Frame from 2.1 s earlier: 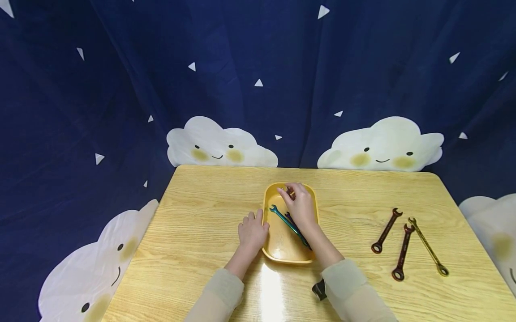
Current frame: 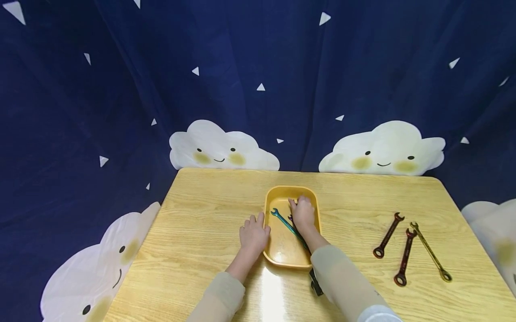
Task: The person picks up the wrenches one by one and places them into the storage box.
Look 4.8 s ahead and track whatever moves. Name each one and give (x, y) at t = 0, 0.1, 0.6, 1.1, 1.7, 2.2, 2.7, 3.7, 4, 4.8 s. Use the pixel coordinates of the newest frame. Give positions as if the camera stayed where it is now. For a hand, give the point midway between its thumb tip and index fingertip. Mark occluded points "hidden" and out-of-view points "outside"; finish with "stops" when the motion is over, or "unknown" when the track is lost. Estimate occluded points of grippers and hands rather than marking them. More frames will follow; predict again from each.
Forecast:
right hand: (295, 201) (295, 202) (296, 204) (297, 205) (297, 204) (295, 200) (293, 198) (322, 195) (336, 196) (366, 202)

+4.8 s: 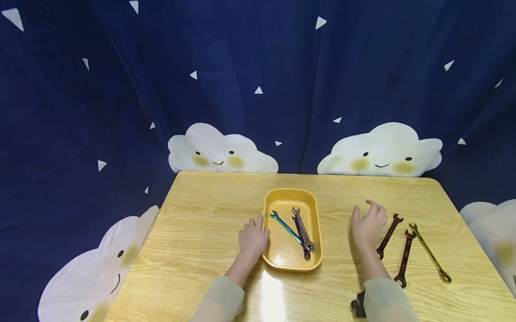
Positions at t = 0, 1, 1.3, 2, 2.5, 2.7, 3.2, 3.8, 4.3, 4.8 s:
smaller red wrench: (389, 236) (389, 236) (389, 236) (389, 236) (389, 235) (389, 235) (389, 234) (388, 232) (382, 228) (379, 226)
right hand: (364, 203) (392, 219) (394, 221) (398, 225) (399, 226) (398, 227) (395, 229) (394, 226) (387, 219) (384, 218)

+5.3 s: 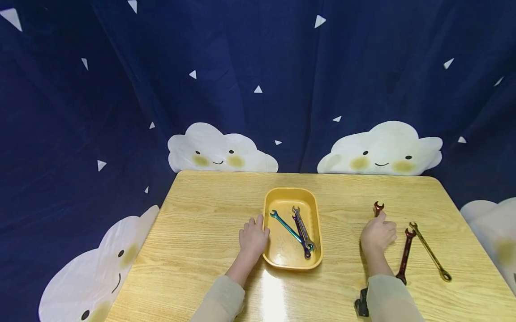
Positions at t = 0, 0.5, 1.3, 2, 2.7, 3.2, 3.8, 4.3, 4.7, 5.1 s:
smaller red wrench: (377, 224) (373, 217) (362, 210) (349, 205) (333, 204) (319, 205) (306, 208) (299, 212) (294, 216) (289, 219)
right hand: (381, 216) (375, 209) (363, 202) (349, 197) (332, 196) (319, 196) (305, 200) (298, 204) (293, 207) (288, 210)

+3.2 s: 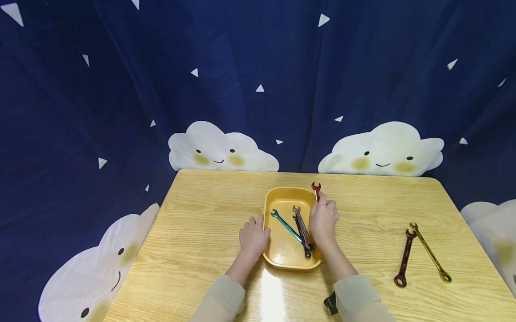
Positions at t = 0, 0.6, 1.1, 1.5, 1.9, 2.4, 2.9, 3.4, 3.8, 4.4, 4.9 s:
smaller red wrench: (320, 205) (307, 208) (300, 211) (294, 215) (290, 218) (286, 222) (284, 224) (283, 227) (283, 228) stops
right hand: (320, 196) (306, 200) (299, 204) (294, 207) (289, 210) (286, 213) (284, 216) stops

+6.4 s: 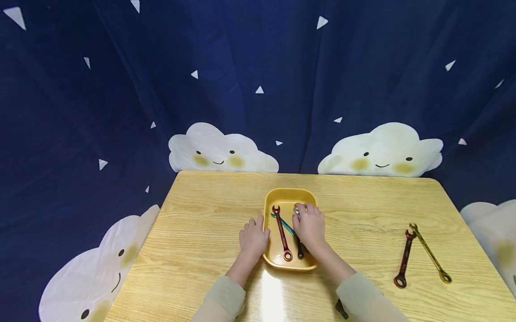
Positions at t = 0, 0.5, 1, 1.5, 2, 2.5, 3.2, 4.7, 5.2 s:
right hand: (297, 210) (318, 207) (338, 206) (360, 209) (379, 215) (394, 223) (410, 234) (416, 243) (416, 241)

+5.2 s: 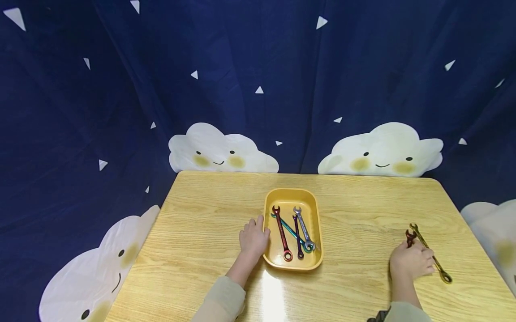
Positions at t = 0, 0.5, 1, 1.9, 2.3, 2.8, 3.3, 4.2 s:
larger dark red wrench: (406, 256) (406, 255) (406, 255) (406, 253) (404, 251) (401, 247) (395, 241) (378, 232)
right hand: (417, 241) (415, 242) (417, 243) (419, 240) (415, 239) (409, 235) (399, 229) (379, 220)

